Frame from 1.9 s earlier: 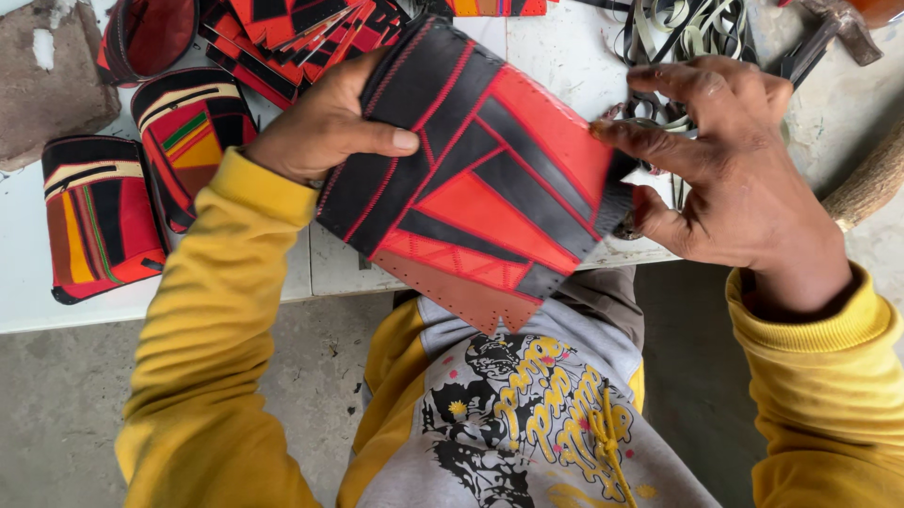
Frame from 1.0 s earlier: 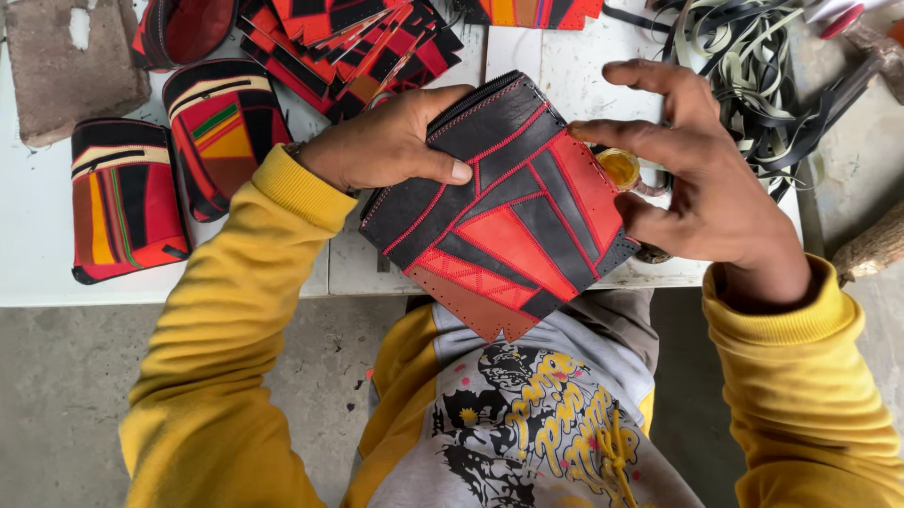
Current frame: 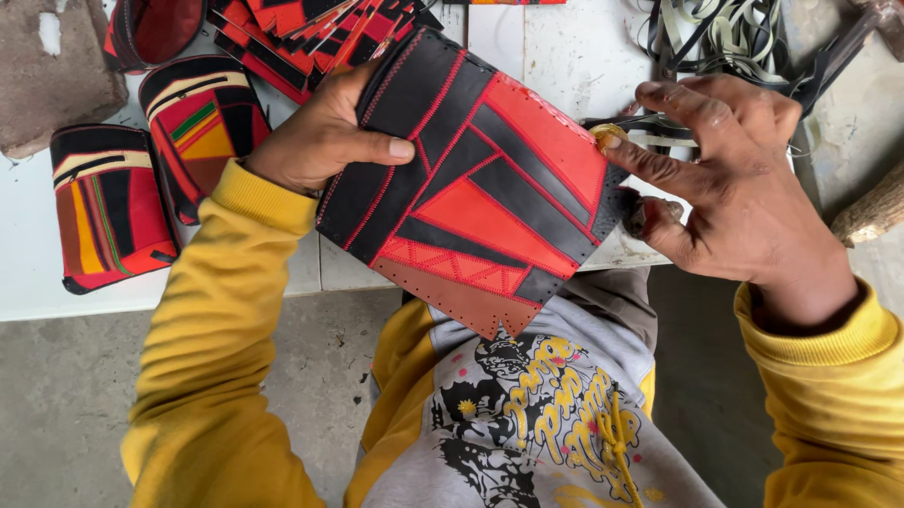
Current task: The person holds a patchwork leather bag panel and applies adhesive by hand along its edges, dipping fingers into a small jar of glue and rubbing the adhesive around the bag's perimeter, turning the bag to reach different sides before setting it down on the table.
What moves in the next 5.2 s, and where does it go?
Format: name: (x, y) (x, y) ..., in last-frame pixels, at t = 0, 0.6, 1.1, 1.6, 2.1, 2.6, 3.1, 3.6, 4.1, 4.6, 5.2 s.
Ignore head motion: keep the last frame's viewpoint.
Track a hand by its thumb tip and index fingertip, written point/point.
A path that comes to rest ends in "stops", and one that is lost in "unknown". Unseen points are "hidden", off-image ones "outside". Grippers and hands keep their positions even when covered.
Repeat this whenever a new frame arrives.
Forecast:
red and black patchwork leather bag panel: (470, 183) (441, 164) (443, 173) (467, 189) (419, 161) (443, 178) (476, 198) stops
left hand: (410, 155)/(433, 70) (376, 153)/(381, 82) (388, 163)/(394, 80) (399, 166)/(410, 91) (351, 164)/(335, 97) (382, 184)/(369, 121) (404, 193)/(399, 127) stops
right hand: (652, 215)/(609, 152) (629, 198)/(620, 151) (635, 200)/(625, 164) (652, 208)/(603, 150) (657, 186)/(616, 151) (676, 189)/(631, 168) (661, 214)/(638, 128) (677, 199)/(632, 149) (694, 177)/(660, 118) (678, 208)/(639, 145) (679, 200)/(643, 146)

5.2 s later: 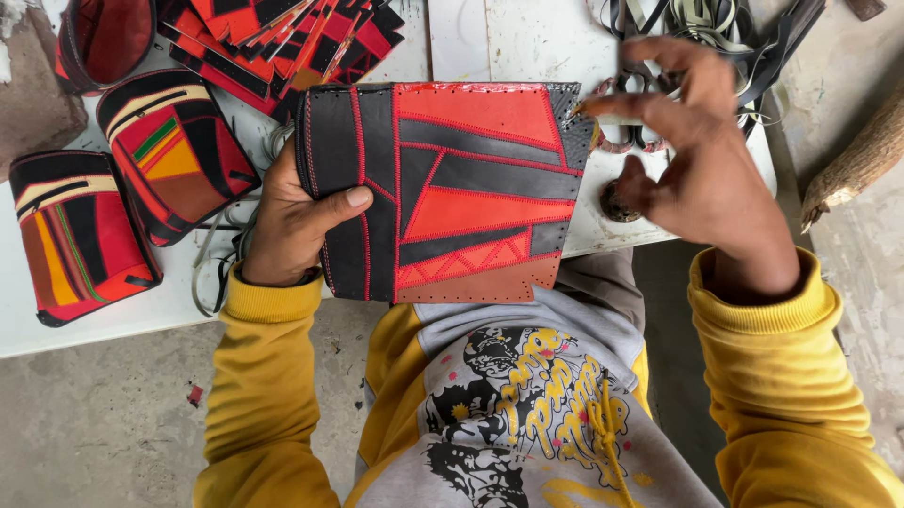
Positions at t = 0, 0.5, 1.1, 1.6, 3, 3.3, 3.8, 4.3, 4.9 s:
red and black patchwork leather bag panel: (441, 192) (439, 187) (441, 191) (433, 189) (437, 195) (438, 197) (435, 199) (426, 192) (421, 132)
left hand: (368, 193)/(355, 126) (366, 193)/(352, 126) (364, 198)/(346, 126) (356, 199)/(335, 126) (363, 205)/(343, 139) (363, 210)/(343, 141) (361, 211)/(341, 143) (356, 206)/(331, 140) (387, 221)/(362, 175)
right hand: (652, 178)/(611, 126) (680, 169)/(705, 80) (658, 135)/(650, 34) (698, 117)/outside (680, 154)/(695, 40) (621, 193)/(604, 107) (656, 148)/(620, 93) (618, 194)/(586, 153) (618, 198)/(650, 136)

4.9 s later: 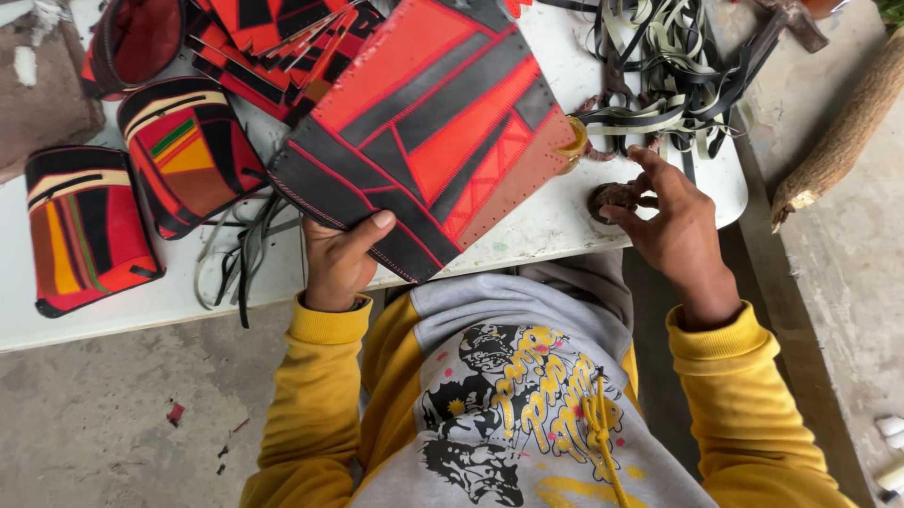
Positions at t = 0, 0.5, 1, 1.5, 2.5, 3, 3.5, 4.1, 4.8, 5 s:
red and black patchwork leather bag panel: (424, 138) (389, 131) (406, 138) (421, 147) (452, 171) (412, 152) (418, 150) (437, 158) (423, 151) (413, 144)
left hand: (389, 220)/(368, 175) (357, 211)/(330, 171) (369, 216)/(348, 174) (379, 218)/(363, 175) (394, 236)/(386, 191) (364, 226)/(347, 179) (371, 224)/(356, 183) (384, 229)/(370, 181) (374, 221)/(355, 178) (366, 219)/(348, 175)
right hand: (605, 208)/(632, 151) (597, 175)/(604, 140) (565, 181)/(566, 139) (563, 183)/(563, 148) (617, 175)/(578, 100) (600, 172)/(594, 143) (586, 171)/(577, 149) (623, 155)/(571, 75) (594, 183)/(567, 98) (584, 196)/(544, 101)

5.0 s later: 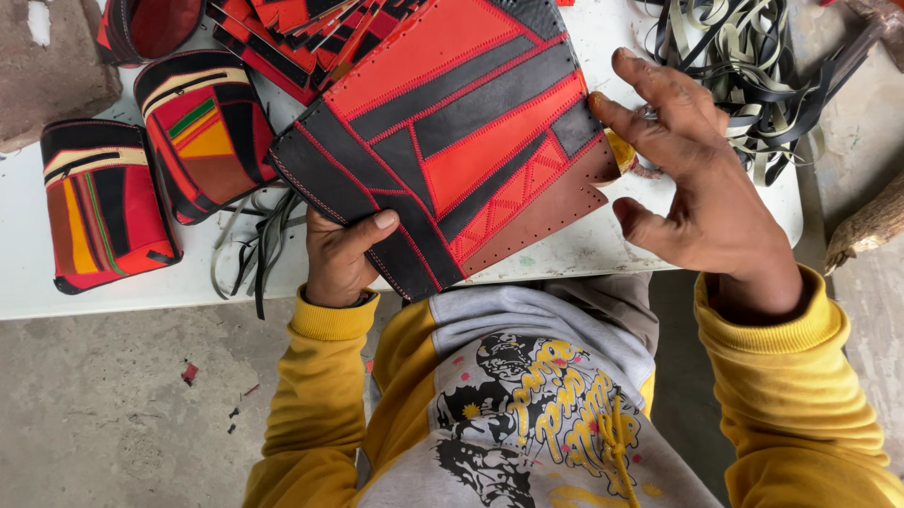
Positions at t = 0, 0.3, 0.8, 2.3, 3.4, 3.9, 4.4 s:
red and black patchwork leather bag panel: (445, 141) (433, 137) (424, 137) (442, 146) (438, 134) (456, 139) (441, 135)
right hand: (628, 215)/(597, 109) (617, 220)/(593, 126) (618, 197)/(620, 158) (633, 224)/(613, 157) (622, 191)/(622, 156) (666, 218)/(641, 160) (650, 235)/(621, 183)

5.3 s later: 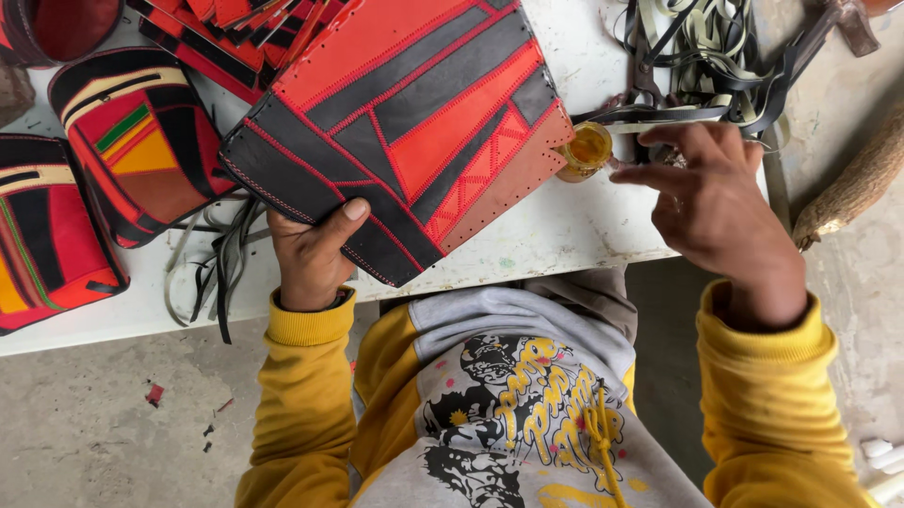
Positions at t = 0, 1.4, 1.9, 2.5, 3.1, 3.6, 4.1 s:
red and black patchwork leather bag panel: (401, 127) (432, 128) (411, 118) (414, 85) (435, 87) (445, 82) (417, 78)
left hand: (361, 206)/(332, 163) (374, 217)/(340, 168) (361, 200)/(326, 151) (375, 189)/(339, 142) (381, 186)/(349, 138) (390, 185)/(355, 131) (385, 181)/(350, 143)
right hand: (677, 204)/(624, 184) (643, 233)/(598, 177) (624, 209)/(614, 171) (593, 170)/(593, 142) (589, 224)/(605, 117) (623, 194)/(632, 106) (582, 199)/(581, 152)

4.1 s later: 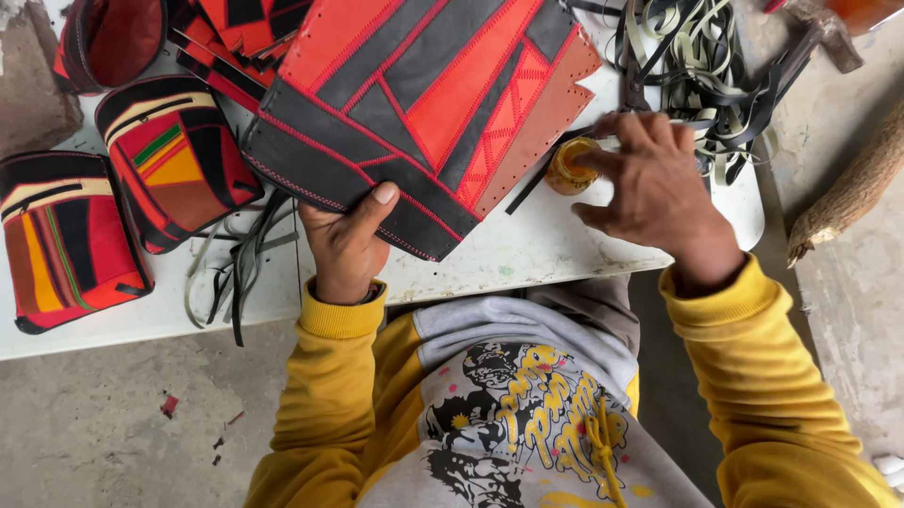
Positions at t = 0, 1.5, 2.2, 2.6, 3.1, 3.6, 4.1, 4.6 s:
red and black patchwork leather bag panel: (421, 96) (488, 93) (496, 84) (499, 87) (479, 64) (495, 69) (489, 63) (485, 57)
left hand: (391, 191)/(359, 155) (434, 179)/(407, 136) (456, 164)/(430, 124) (459, 156)/(439, 124) (448, 150)/(428, 119) (465, 138)/(438, 106) (454, 135)/(424, 98) (435, 128)/(428, 86)
right hand: (582, 210)/(580, 165) (597, 249)/(591, 172) (563, 274)/(548, 207) (577, 243)/(554, 190) (596, 188)/(597, 161) (541, 275)/(524, 204) (556, 260)/(532, 219) (561, 153)/(506, 131)

